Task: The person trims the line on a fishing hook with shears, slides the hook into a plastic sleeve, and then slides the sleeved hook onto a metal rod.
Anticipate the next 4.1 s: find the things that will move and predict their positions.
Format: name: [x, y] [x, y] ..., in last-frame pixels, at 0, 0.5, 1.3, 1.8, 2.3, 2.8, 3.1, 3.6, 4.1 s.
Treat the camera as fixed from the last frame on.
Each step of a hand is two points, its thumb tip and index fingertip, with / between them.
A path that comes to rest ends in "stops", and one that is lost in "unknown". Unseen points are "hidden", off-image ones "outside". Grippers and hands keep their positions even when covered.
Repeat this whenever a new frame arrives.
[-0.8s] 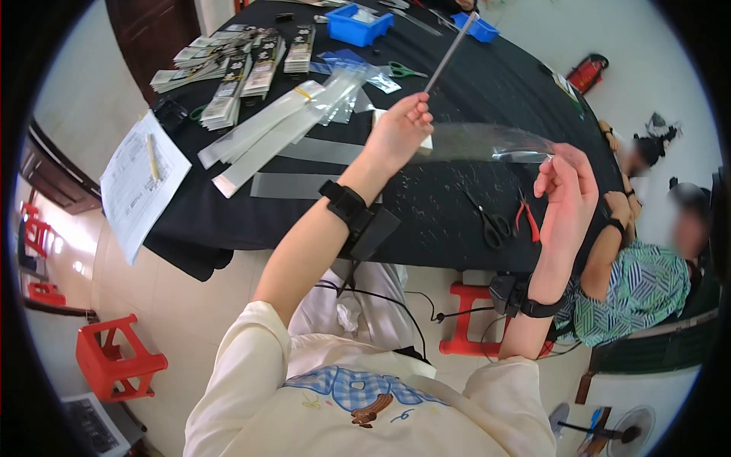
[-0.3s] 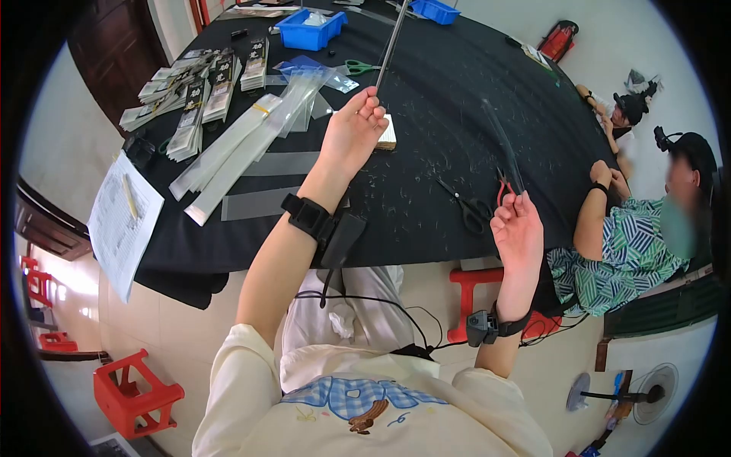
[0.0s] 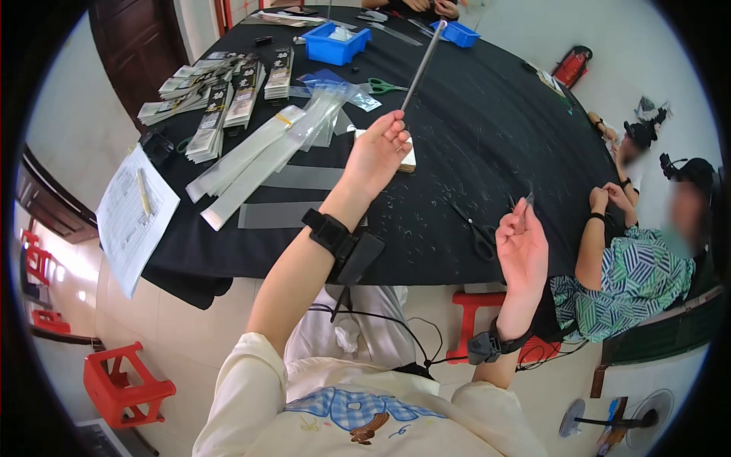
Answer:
clear plastic sleeve: [529, 192] [554, 98] [493, 21] [461, 34] [488, 42] [510, 15] [520, 14] [492, 67] [525, 66]
right hand: [530, 209]/[523, 201] [565, 111]/[548, 97] [502, 19]/[472, 14] [519, 54]/[487, 31] [575, 71]/[575, 59] [497, 14]/[498, 17] [507, 14]/[503, 17] [485, 63]/[479, 67] [531, 67]/[515, 60]

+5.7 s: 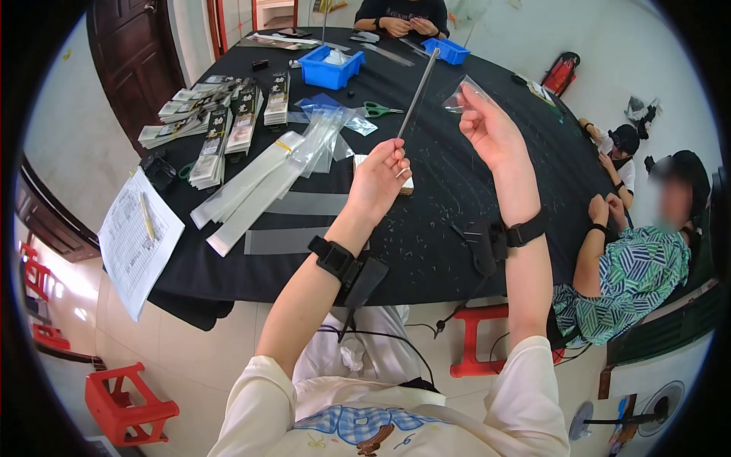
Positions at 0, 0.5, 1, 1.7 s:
clear plastic sleeve: [461, 96] [461, 100] [453, 106] [443, 115]
right hand: [470, 87]/[463, 87] [459, 98]/[451, 99] [461, 95]/[454, 91] [441, 116]/[440, 117]

